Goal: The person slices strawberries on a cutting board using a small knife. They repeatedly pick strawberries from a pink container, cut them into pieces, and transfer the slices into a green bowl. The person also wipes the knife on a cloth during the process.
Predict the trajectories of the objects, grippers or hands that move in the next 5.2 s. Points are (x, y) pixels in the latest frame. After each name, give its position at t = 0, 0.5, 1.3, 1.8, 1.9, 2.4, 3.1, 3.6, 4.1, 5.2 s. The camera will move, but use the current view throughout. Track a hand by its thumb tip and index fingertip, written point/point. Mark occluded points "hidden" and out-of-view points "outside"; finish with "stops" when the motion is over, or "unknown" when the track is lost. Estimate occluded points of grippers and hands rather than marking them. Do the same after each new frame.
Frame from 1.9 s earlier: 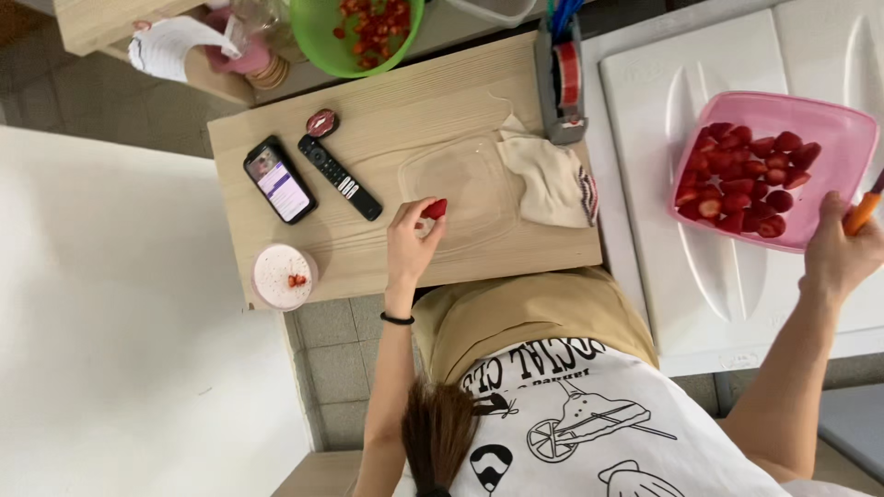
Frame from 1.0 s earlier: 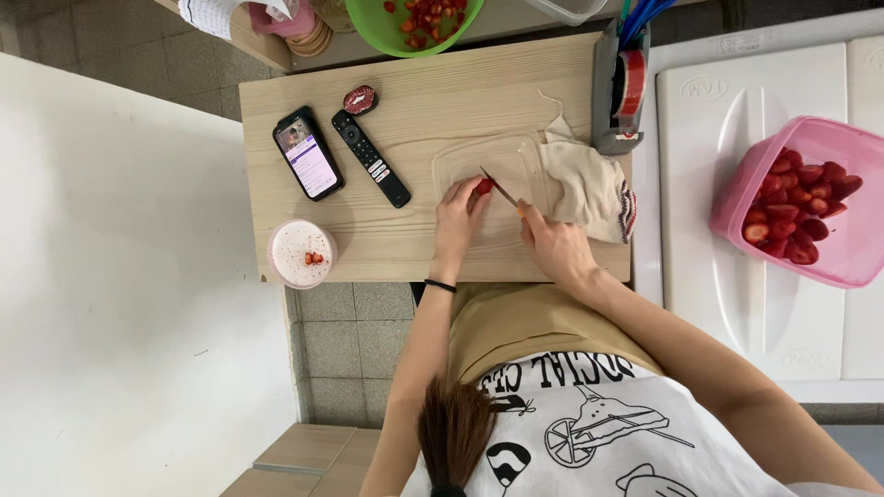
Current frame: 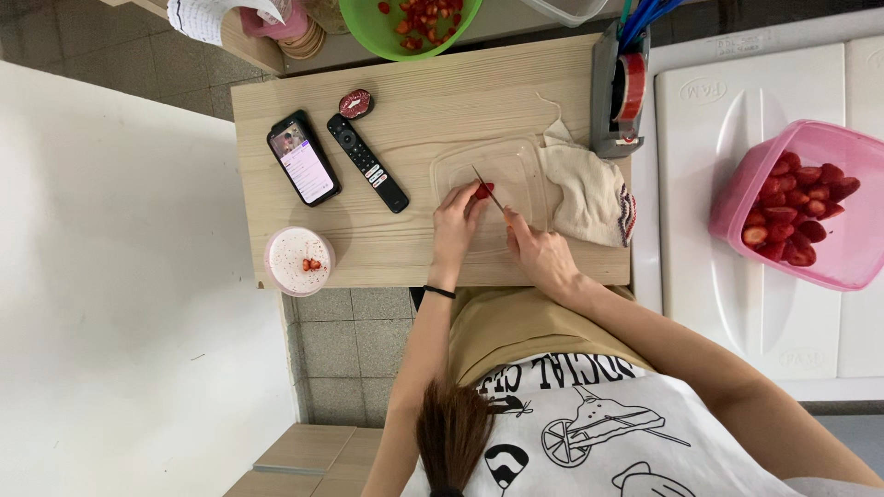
small knife with orange handle: (497, 203) (498, 205) (491, 206) (508, 205) (502, 202) (501, 205) (513, 210) (498, 203) (535, 219) (512, 203)
clear plastic lid: (488, 189) (488, 189) (488, 189) (488, 189) (488, 189) (488, 189) (488, 189) (488, 189) (488, 189) (472, 180)
right hand: (513, 233)/(508, 216) (513, 232)/(508, 218) (508, 235)/(502, 215) (523, 236)/(520, 216) (519, 234)/(515, 213) (521, 238)/(512, 215) (525, 237)/(522, 218) (514, 235)/(507, 211) (546, 246)/(544, 228) (526, 229)/(523, 211)

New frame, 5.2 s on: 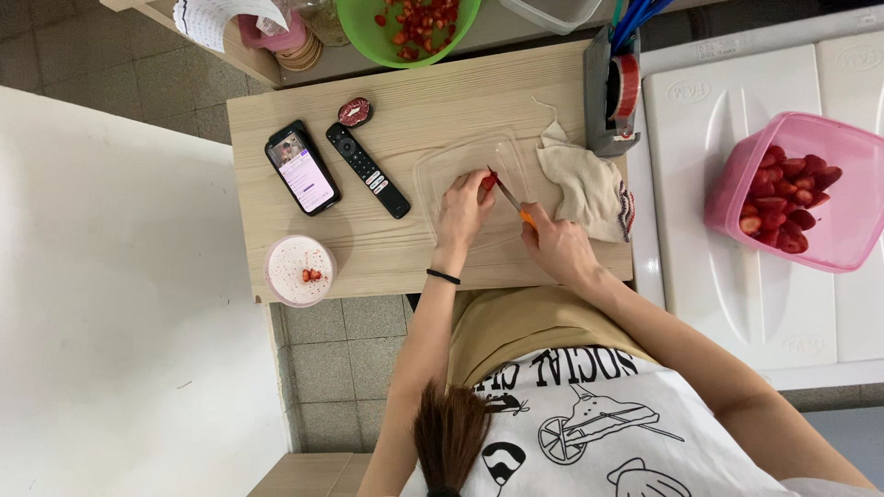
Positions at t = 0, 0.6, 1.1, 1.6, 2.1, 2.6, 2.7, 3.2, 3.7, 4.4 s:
small knife with orange handle: (514, 203) (509, 205) (514, 201) (489, 230) (483, 226) (496, 226) (491, 226) (479, 229) (488, 226) (479, 225)
red strawberry: (489, 181) (481, 185) (473, 194) (459, 217) stops
left hand: (489, 194)/(489, 174) (490, 197)/(482, 181) (480, 204)/(471, 189) (465, 229)/(462, 202) (467, 223)/(467, 208) (474, 223)/(451, 209) (470, 225)/(450, 210) (465, 224)/(459, 214) stops
right hand: (529, 228)/(525, 211) (527, 231)/(523, 215) (531, 227)/(526, 209) (517, 249)/(503, 237) (510, 246)/(495, 230) (519, 248)/(508, 233) (512, 246)/(503, 232) (501, 251)/(493, 239) (505, 248)/(502, 235) (493, 247)/(491, 237)

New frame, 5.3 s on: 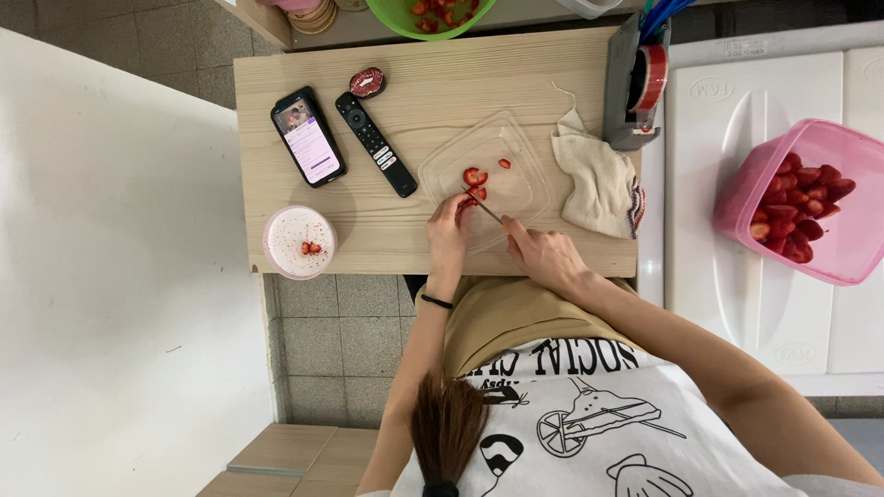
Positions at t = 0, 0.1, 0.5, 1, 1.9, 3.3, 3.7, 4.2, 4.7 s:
small knife with orange handle: (495, 215) (496, 216) (564, 182) (496, 219) (486, 217) (514, 225) (525, 207) (526, 206) (535, 211)
red strawberry: (475, 193) (475, 192) (482, 169) (476, 180) (476, 180) (486, 182) (488, 173) stops
left hand: (471, 207)/(467, 196) (472, 206)/(468, 194) (508, 169)/(509, 163) (453, 192)/(451, 188) (466, 208)/(465, 204) (479, 206)/(472, 199) (498, 194)/(495, 188) (502, 192)/(498, 192) (494, 192)/(486, 185)
right hand: (514, 238)/(508, 227) (515, 238)/(511, 225) (575, 212)/(573, 197) (518, 237)/(513, 226) (513, 241)/(502, 222) (535, 249)/(526, 234) (541, 233)/(535, 218) (543, 234)/(537, 217) (553, 237)/(550, 221)

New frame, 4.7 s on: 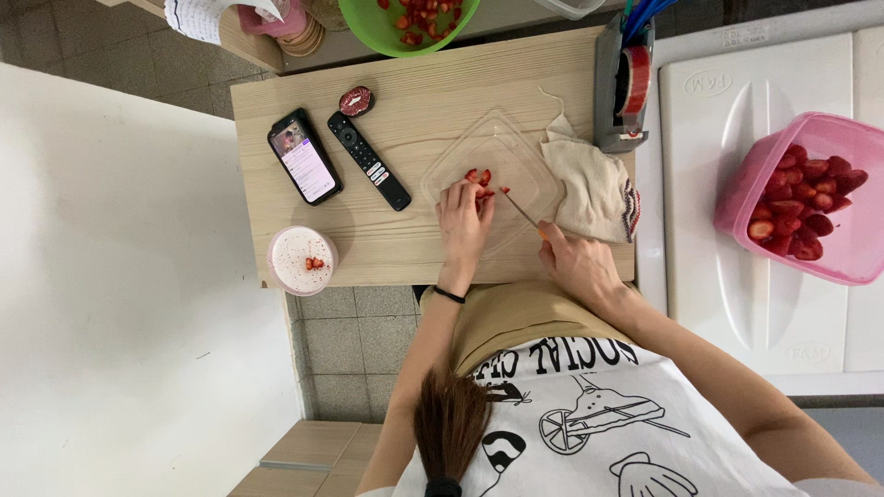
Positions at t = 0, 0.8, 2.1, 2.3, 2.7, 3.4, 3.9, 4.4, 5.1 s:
small knife with orange handle: (529, 218) (538, 199) hidden hidden (553, 229) (599, 222) (499, 210) stops
pink plastic container of strawberries: (808, 196) (808, 196) (838, 204) (803, 197) (760, 202) (773, 193) stops
red strawberry: (481, 185) (484, 190) (502, 159) stops
red strawberry: hidden hidden hidden hidden hidden (566, 172) (475, 196) stops
left hand: (489, 200)/(480, 193) (470, 188)/(469, 173) (718, 255)/(744, 240) (701, 239)/(692, 231) (709, 243)/(716, 221) (566, 187)/(569, 165) (480, 204)/(472, 189) stops
right hand: (548, 244)/(544, 228) (554, 230)/(550, 212) (580, 258)/(592, 259) (592, 254)/(602, 264) (572, 261)/(585, 262) (599, 239)/(596, 213) (525, 236)/(508, 217) (517, 235)/(505, 218) (514, 239)/(502, 222)

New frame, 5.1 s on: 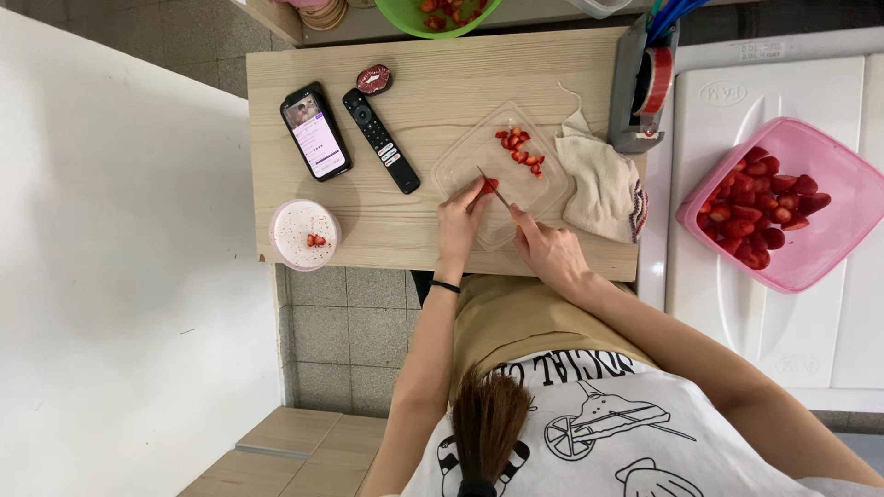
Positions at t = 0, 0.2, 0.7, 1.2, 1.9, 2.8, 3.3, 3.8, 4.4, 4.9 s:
small knife with orange handle: (504, 202) (502, 202) (514, 210) (496, 213) (513, 207) (503, 213) (497, 214) (495, 213) (489, 223) (525, 194)
red strawberry: (490, 185) (491, 185) (483, 190) (478, 193) (477, 192) (481, 194) (481, 194) (482, 195) (490, 172) (464, 175)
left hand: (491, 194)/(485, 176) (489, 194)/(485, 176) (488, 199)/(477, 185) (482, 204)/(474, 192) (476, 202)/(480, 176) (486, 204)/(479, 197) (482, 205)/(477, 198) (481, 203)/(481, 200) (490, 179)/(496, 168) (466, 181)/(468, 170)
right hand: (523, 231)/(513, 213) (521, 230)/(510, 213) (533, 241)/(522, 221) (519, 241)/(505, 221) (535, 237)/(525, 218) (523, 244)/(512, 223) (521, 245)/(504, 221) (519, 244)/(505, 223) (519, 250)/(502, 229) (542, 225)/(530, 201)

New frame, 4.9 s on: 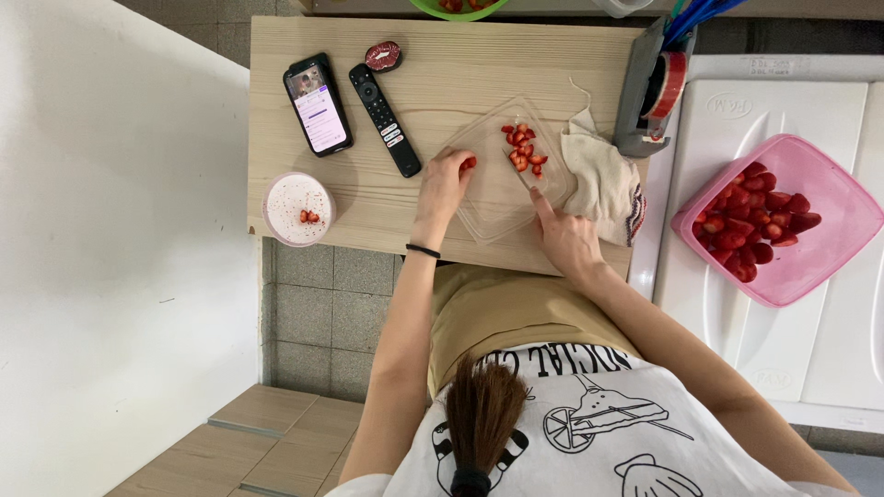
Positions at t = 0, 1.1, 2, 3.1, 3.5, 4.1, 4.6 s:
small knife with orange handle: (529, 188) (523, 207) (534, 202) (498, 199) (516, 199) (499, 205) (501, 207)
red strawberry: (470, 163) (502, 188) (484, 183) stops
left hand: (471, 170)/(474, 158) (506, 195)/(503, 191) (495, 194)/(487, 187) (475, 189)/(471, 182) (482, 187)/(485, 178) (481, 194)/(476, 183) (478, 191)/(474, 185)
right hand: (543, 220)/(534, 195) (545, 237)/(531, 216) (549, 234)/(537, 213) (519, 233)/(510, 210) (527, 231)/(520, 207) (520, 236)/(508, 214) (520, 240)/(510, 218)

